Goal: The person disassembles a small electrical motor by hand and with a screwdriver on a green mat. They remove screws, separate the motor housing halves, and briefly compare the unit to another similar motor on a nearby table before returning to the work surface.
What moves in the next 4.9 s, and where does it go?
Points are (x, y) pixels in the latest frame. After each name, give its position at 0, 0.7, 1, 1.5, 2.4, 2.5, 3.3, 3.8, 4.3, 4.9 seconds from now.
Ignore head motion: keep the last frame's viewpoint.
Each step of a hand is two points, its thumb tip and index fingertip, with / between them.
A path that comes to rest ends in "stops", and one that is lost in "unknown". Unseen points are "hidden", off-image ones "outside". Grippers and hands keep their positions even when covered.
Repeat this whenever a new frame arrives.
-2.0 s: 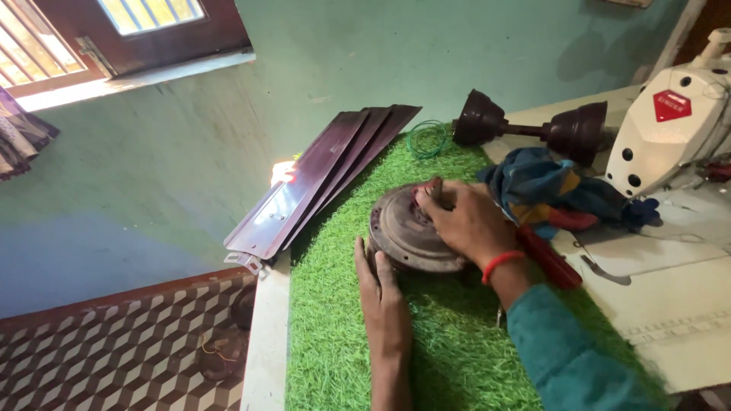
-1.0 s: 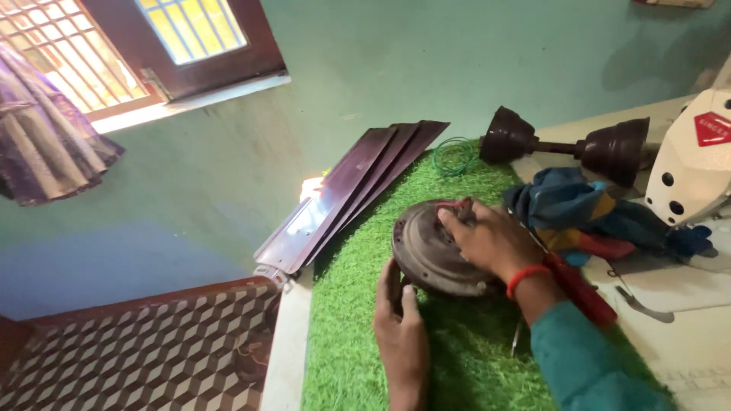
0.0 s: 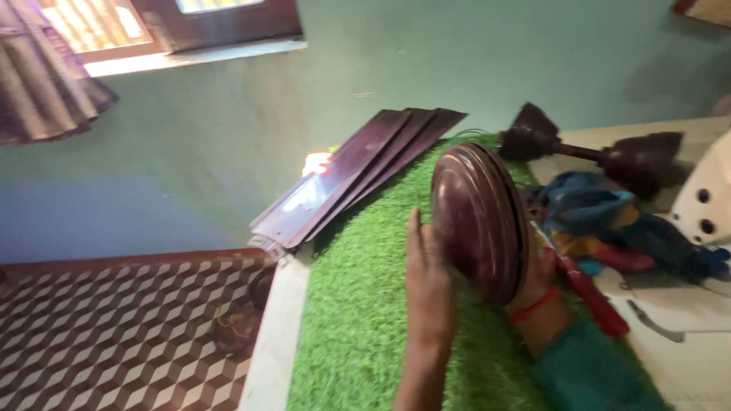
dark brown fan motor with red wires: (480, 223) (224, 389) outside outside outside outside outside stops
left hand: (428, 223)/(415, 203) (230, 381)/(207, 319) outside outside outside outside outside outside outside outside
right hand: (505, 188)/(459, 178) (290, 282)/(280, 278) (154, 365)/(165, 358) outside outside outside outside outside outside outside

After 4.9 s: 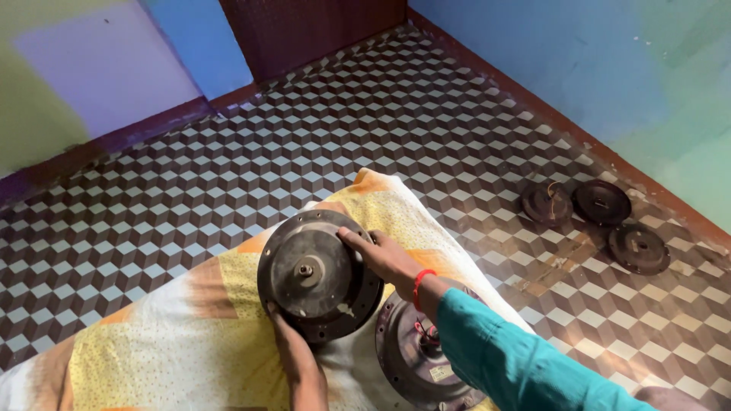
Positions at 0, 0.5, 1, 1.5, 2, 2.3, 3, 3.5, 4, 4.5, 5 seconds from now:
grey metal motor cover with orange sticker: (316, 274) (307, 281) (528, 200) outside outside hidden hidden hidden hidden hidden hidden
motor base with stator coils and shaft: (333, 308) (339, 304) (567, 273) outside outside hidden hidden hidden hidden hidden hidden
left hand: (272, 310)/(274, 306) (267, 283)/(270, 264) (420, 212)/(427, 186) outside outside outside outside outside outside outside outside
right hand: (346, 232)/(359, 242) (325, 244)/(341, 229) (594, 160)/(552, 164) outside unknown

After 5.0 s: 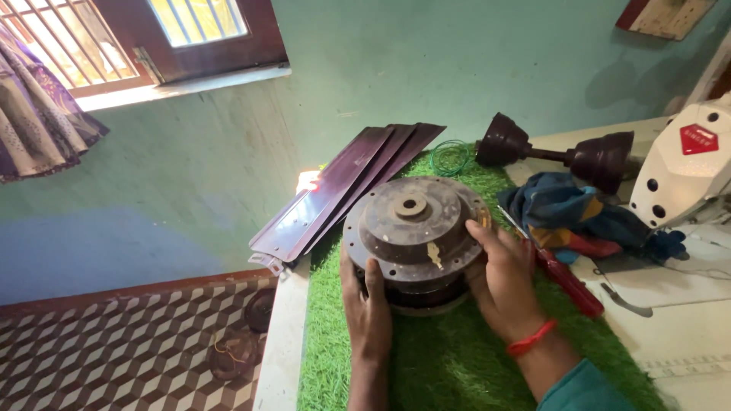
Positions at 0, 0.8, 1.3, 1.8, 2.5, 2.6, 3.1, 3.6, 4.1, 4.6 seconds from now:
grey metal motor cover with orange sticker: (416, 226) (416, 234) (397, 212) (335, 250) (330, 258) (331, 257) (338, 256) (366, 276) (367, 285) (364, 287)
motor base with stator coils and shaft: (420, 292) (420, 292) (420, 292) (420, 292) (422, 268) (427, 267) (465, 218) (472, 207) stops
left hand: (370, 263)/(348, 236) (374, 260)/(357, 236) (352, 269)/(340, 242) (292, 294)/(300, 264) (289, 305)/(295, 275) (289, 305)/(295, 276) (291, 303)/(299, 276) (300, 293)/(314, 269) (295, 291)/(312, 271) (290, 283)/(312, 269)
right hand: (476, 224)/(457, 215) (477, 235)/(457, 224) (456, 201)/(434, 182) (464, 228)/(471, 236) (471, 240)/(465, 247) (473, 243)/(467, 244) (500, 234)/(515, 226) (491, 231)/(525, 217) (492, 231)/(526, 219) (487, 236)/(525, 224)

